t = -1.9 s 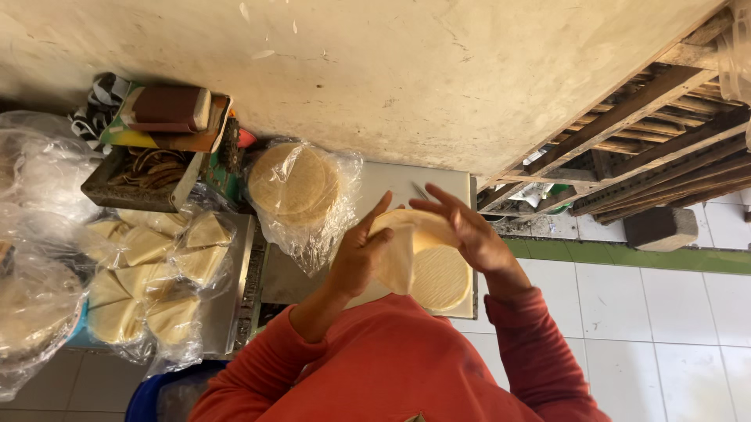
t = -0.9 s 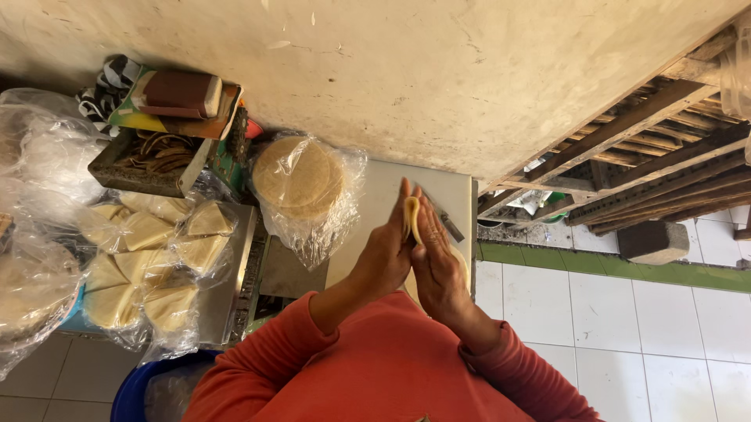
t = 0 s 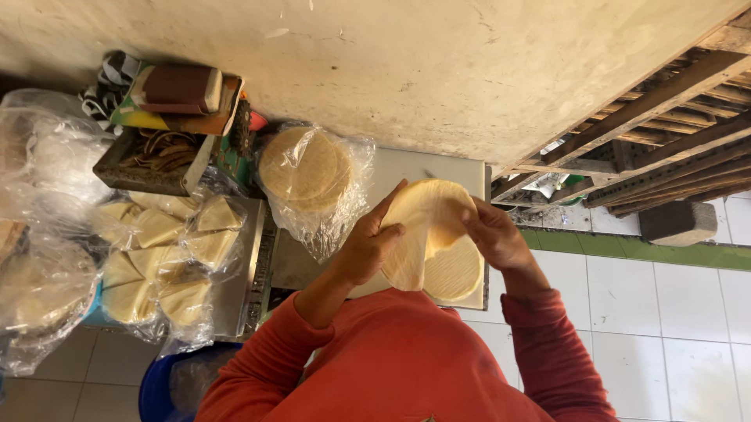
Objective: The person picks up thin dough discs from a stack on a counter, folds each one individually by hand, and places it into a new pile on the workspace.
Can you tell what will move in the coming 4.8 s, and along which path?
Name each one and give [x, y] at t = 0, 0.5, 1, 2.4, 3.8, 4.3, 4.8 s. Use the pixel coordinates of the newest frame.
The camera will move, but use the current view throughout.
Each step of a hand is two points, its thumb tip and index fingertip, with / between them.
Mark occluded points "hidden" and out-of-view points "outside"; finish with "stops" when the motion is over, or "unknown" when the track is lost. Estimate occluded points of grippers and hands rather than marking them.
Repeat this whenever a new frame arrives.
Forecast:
bunch of thin dough discs: [420, 227] [405, 228] [421, 220] [419, 215] [413, 253] [404, 256] [406, 256]
left hand: [403, 228]/[408, 187] [416, 225]/[411, 188] [425, 233]/[420, 187] [413, 231]/[414, 185] [404, 231]/[414, 221] [386, 248]/[401, 239] [392, 252]/[398, 250]
right hand: [462, 208]/[444, 196] [429, 234]/[424, 196] [422, 214]/[425, 187] [431, 204]/[430, 179] [417, 201]/[417, 187] [415, 239]/[411, 223] [414, 256]/[416, 251]

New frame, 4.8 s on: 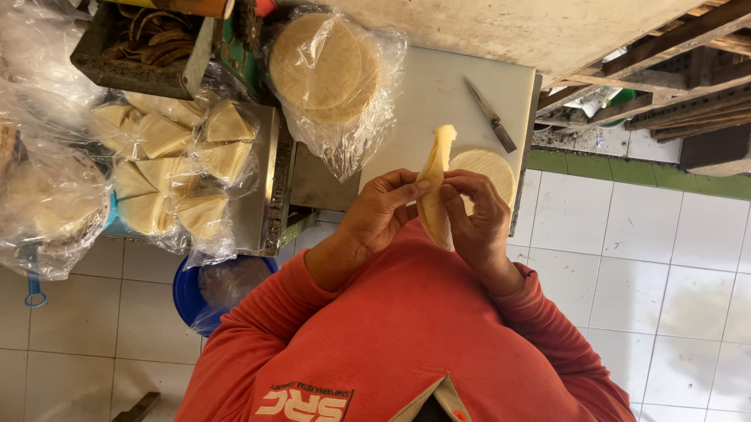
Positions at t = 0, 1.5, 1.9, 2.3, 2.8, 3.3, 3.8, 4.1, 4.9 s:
bunch of thin dough discs: [435, 188] [436, 179] [449, 184] [440, 187] [441, 194] [424, 195] [388, 171] [346, 178] [348, 182]
thin dough disc: hidden hidden hidden [472, 195] [471, 202] [472, 209] [483, 229] [550, 215] [494, 188]
left hand: [419, 182]/[427, 179] [432, 195]/[435, 193] [439, 196]/[443, 192] [417, 183]/[419, 182] [446, 182]/[450, 154] [426, 177]/[437, 163] [374, 151]/[383, 142] [343, 157]/[350, 151] [336, 162]/[341, 156]
right hand: [445, 189]/[449, 183] [449, 201]/[442, 197] [463, 195]/[454, 189] [483, 185]/[472, 185] [484, 185]/[477, 183] [496, 192]/[481, 187] [521, 225]/[505, 216] [541, 210]/[539, 210] [487, 193]/[495, 190]

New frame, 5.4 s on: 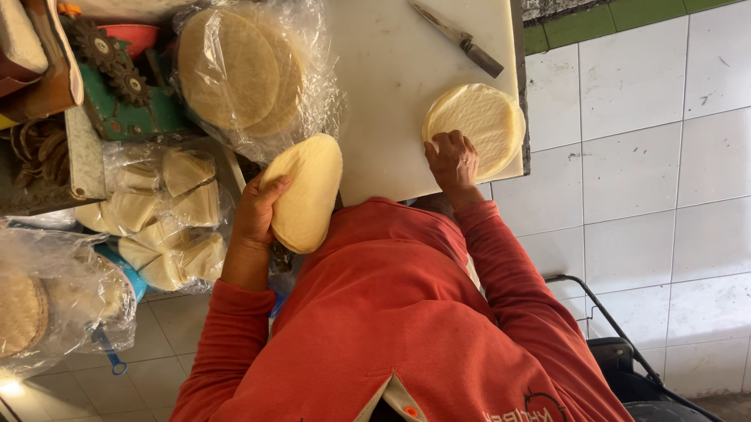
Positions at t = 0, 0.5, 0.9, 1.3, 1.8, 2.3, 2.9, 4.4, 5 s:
bunch of thin dough discs: [305, 191] [307, 191] [310, 191] [336, 173] [367, 166] [371, 154] [371, 156] [382, 166] [404, 168]
left hand: [284, 179]/[292, 167] [289, 180]/[297, 169] [293, 178]/[301, 166] [322, 162]/[329, 146] [364, 164]/[366, 155] [371, 171]/[381, 169] [373, 167]/[378, 167] [401, 196]/[400, 192] [407, 184]/[402, 168]
right hand: [428, 145]/[436, 141] [432, 142]/[436, 145] [428, 142]/[434, 142] [426, 148]/[436, 125] [384, 189]/[376, 158] [390, 199]/[388, 171] [390, 197]/[389, 184] [407, 179]/[409, 177] [406, 187]/[412, 185]

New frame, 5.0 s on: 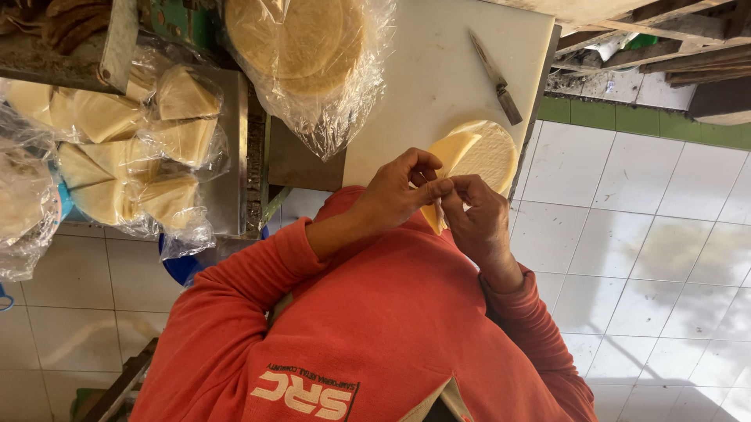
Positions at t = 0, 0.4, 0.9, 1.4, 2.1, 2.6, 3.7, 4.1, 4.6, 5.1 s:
bunch of thin dough discs: [446, 170] [436, 169] [442, 161] [441, 163] [435, 165] [410, 167] [318, 136] [315, 141] [315, 146] [303, 155]
thin dough disc: hidden hidden hidden hidden [459, 177] [459, 180] [511, 157] [497, 155] [478, 155] [471, 154]
left hand: [447, 186]/[439, 169] [434, 181]/[437, 163] [437, 190]/[447, 161] [433, 190]/[441, 159] [418, 180]/[434, 155] [386, 161]/[404, 145] [283, 135]/[300, 108] [280, 139]/[295, 113] [281, 145]/[293, 119] [271, 154]/[280, 129]
right hand: [445, 188]/[447, 188] [453, 188]/[449, 190] [448, 180]/[457, 172] [450, 172]/[461, 163] [483, 166]/[479, 167] [491, 161]/[466, 145] [482, 155]/[480, 150] [448, 149]/[457, 142] [481, 134]/[484, 127] [472, 125]/[475, 123]

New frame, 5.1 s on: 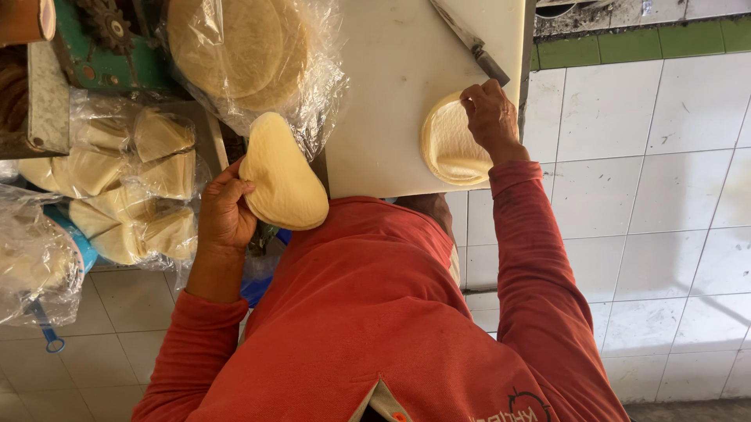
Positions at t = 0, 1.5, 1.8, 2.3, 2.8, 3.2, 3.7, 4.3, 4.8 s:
bunch of thin dough discs: [282, 176] [299, 165] [303, 165] [336, 166] [342, 167] [350, 163] [351, 154] [344, 165] [342, 155]
left hand: [248, 182]/[254, 155] [266, 174]/[274, 147] [270, 172]/[279, 146] [311, 164]/[313, 152] [339, 166]/[345, 157] [358, 202]/[342, 172] [354, 190]/[353, 184] [345, 194]/[350, 182] [349, 199]/[355, 186]
right hand: [464, 102]/[466, 100] [431, 165]/[452, 140] [451, 154]/[492, 128] [364, 175]/[361, 155] [357, 184]/[349, 168] [365, 177]/[357, 159] [371, 189]/[368, 181] [371, 195]/[364, 188] [378, 195]/[367, 188]

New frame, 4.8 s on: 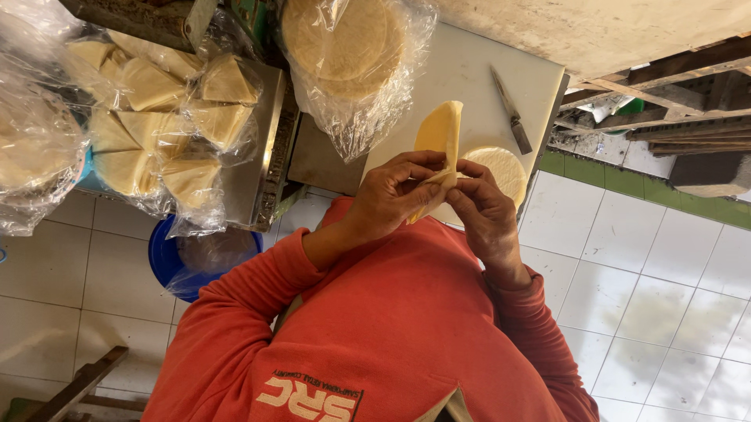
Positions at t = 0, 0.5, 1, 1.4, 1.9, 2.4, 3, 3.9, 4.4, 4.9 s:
bunch of thin dough discs: [439, 152] [446, 152] [450, 157] [455, 181] [451, 189] [446, 195] [451, 195] [427, 177] [419, 179] [356, 157]
left hand: [435, 188]/[440, 181] [441, 191]/[446, 183] [447, 192]/[442, 185] [448, 209]/[439, 198] [449, 189]/[445, 166] [444, 191]/[455, 167] [441, 189]/[457, 164] [416, 178]/[423, 152] [420, 169]/[424, 175] [323, 133]/[329, 132]
right hand: [452, 195]/[444, 187] [454, 196]/[448, 188] [456, 190]/[462, 177] [464, 188]/[466, 181] [463, 185]/[465, 182] [461, 193]/[463, 190] [470, 185]/[476, 180] [479, 181]/[458, 175] [444, 172]/[440, 179] [499, 191]/[486, 191]

